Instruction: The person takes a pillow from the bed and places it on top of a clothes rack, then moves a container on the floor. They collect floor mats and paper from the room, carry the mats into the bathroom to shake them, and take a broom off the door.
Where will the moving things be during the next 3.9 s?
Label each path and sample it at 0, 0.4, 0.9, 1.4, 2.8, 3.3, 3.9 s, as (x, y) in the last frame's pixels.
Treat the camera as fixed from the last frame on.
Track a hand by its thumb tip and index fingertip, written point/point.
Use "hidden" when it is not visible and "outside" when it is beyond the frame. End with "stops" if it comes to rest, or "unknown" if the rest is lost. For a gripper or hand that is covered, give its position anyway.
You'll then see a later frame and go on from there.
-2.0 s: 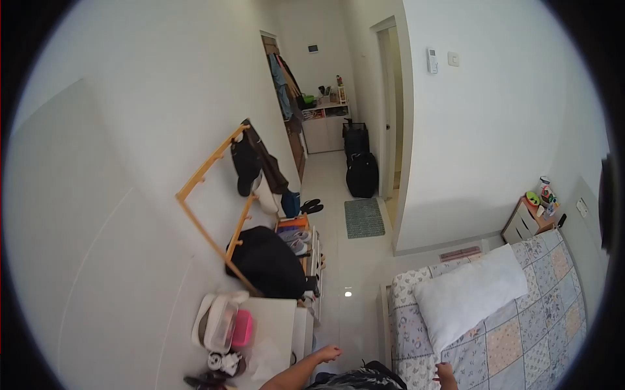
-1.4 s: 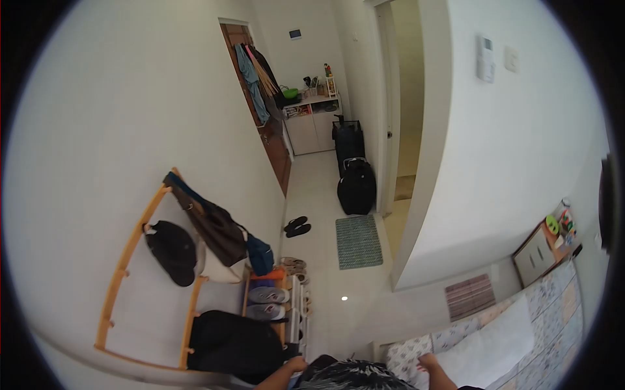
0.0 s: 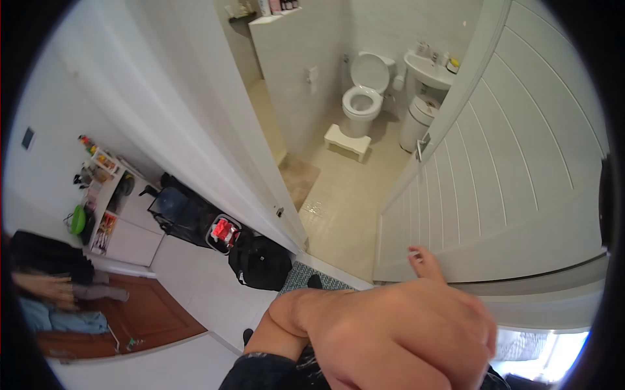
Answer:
left hand: outside (312, 176)/(381, 200) (343, 110)/(366, 151) (280, 162)/(290, 183) (452, 366)/(455, 358) (473, 350)/(474, 342) (485, 352)/(482, 343)
right hand: (410, 258)/(410, 250) (436, 235)/(442, 228) (435, 205)/(439, 206) (437, 236)/(445, 229) outside/(444, 389) (485, 353)/(480, 354) (494, 326)/(489, 328)

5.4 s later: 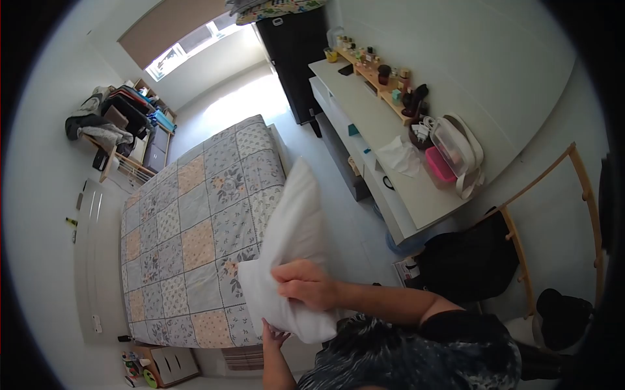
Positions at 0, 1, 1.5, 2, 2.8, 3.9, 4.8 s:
long white pillow: (291, 255) (280, 154) (241, 126) (259, 91) hidden (314, 100) (332, 108)
white cosmetic bag with clear lid: (459, 151) (459, 151) (459, 151) (459, 151) (459, 151) (460, 129) (461, 129)
left hand: (263, 318)/(272, 320) (235, 216)/(241, 213) (170, 100)/(171, 112) (235, 43)/(236, 51) unknown
right hand: (280, 287)/(299, 290) (267, 61)/(276, 69) (322, 140)/(322, 145) (272, 57)/(268, 49) unknown

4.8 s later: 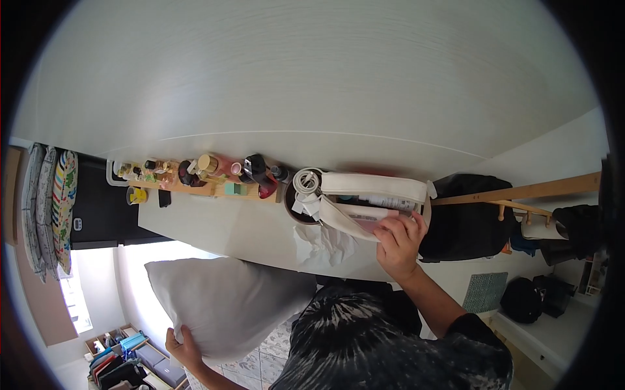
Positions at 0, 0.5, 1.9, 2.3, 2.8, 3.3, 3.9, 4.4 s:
long white pillow: (227, 304) (219, 303) (146, 333) (117, 313) (82, 302) (91, 313) (88, 323) (88, 352)
white cosmetic bag with clear lid: (373, 203) (366, 209) (134, 359) hidden hidden hidden hidden hidden
left hand: (181, 326)/(184, 331) (182, 328)/(184, 331) (144, 348)/(140, 352) (109, 322)/(106, 326) (78, 313)/(78, 318) (90, 321)/(97, 324) (85, 335)/(85, 333) (87, 360)/(88, 359)
right hand: (386, 235)/(380, 232) (382, 239)/(378, 235) (167, 323)/(150, 290) (130, 300)/(125, 288) (93, 300)/(91, 292) (89, 309)/(85, 308) (76, 313)/(79, 314) (115, 319)/(115, 315)

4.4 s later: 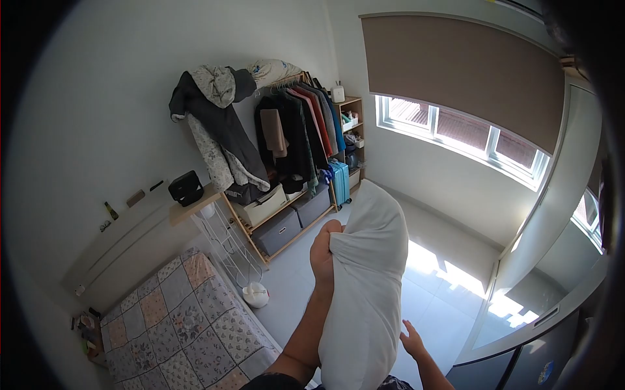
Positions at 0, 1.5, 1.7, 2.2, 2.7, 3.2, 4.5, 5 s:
long white pillow: (366, 288) (383, 143) (351, 137) (334, 136) (313, 114) (325, 76) (233, 56) (236, 60)
left hand: (334, 231)/(338, 247) (332, 129)/(328, 121) (352, 129)/(349, 118) (345, 115)/(339, 113) (340, 82)/(336, 83) (342, 52)/(342, 53) (250, 46)/(241, 51) (251, 55)/(239, 63)
right hand: (397, 332)/(404, 321) (369, 148)/(373, 143) (350, 142)/(350, 136) (365, 153)/(368, 150) (358, 157)/(360, 150) (349, 116)/(356, 112) (287, 47)/(284, 43) (291, 52)/(286, 44)

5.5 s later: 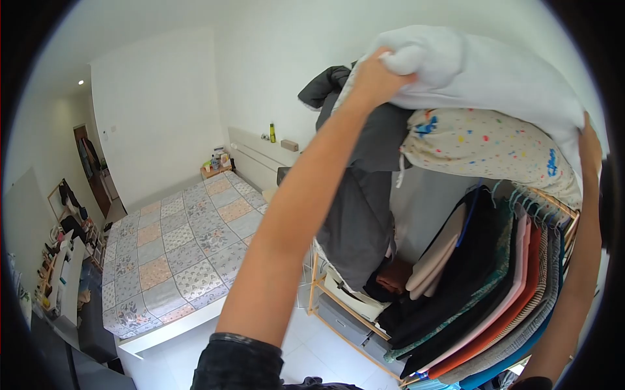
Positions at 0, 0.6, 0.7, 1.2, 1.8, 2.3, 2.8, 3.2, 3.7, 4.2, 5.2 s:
long white pillow: (478, 76) (480, 90) (477, 94) stops
left hand: (418, 79)/(401, 59) (332, 109)/(338, 73) (313, 108)/(315, 82) (299, 164)/(292, 148) (329, 126)/(334, 130) (329, 136)/(337, 137) (331, 148)/(340, 136) (332, 150)/(335, 138) (331, 147)/(334, 135) (331, 146)/(335, 135) (320, 202)/(324, 176)

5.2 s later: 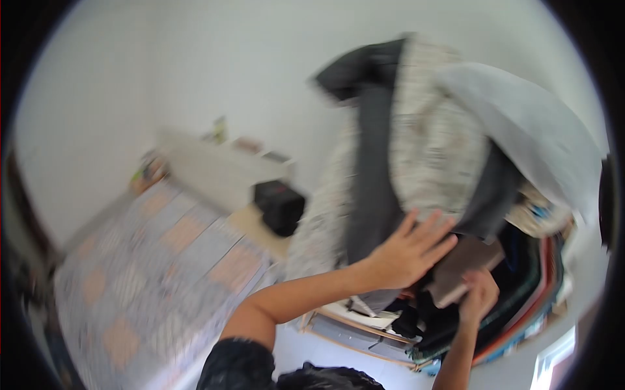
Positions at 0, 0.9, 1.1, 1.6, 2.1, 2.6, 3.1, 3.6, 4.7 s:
left hand: (428, 265)/(452, 237) outside outside outside (190, 381)/(191, 380) (197, 385)/(196, 385) (165, 350)/(167, 352) (191, 313)/(185, 304) (199, 307)/(191, 299)
right hand: (479, 271)/(468, 281) outside outside outside (296, 380)/(300, 382) (264, 357)/(266, 359) (261, 360)/(263, 363) (250, 341)/(253, 339) (269, 326)/(268, 330)

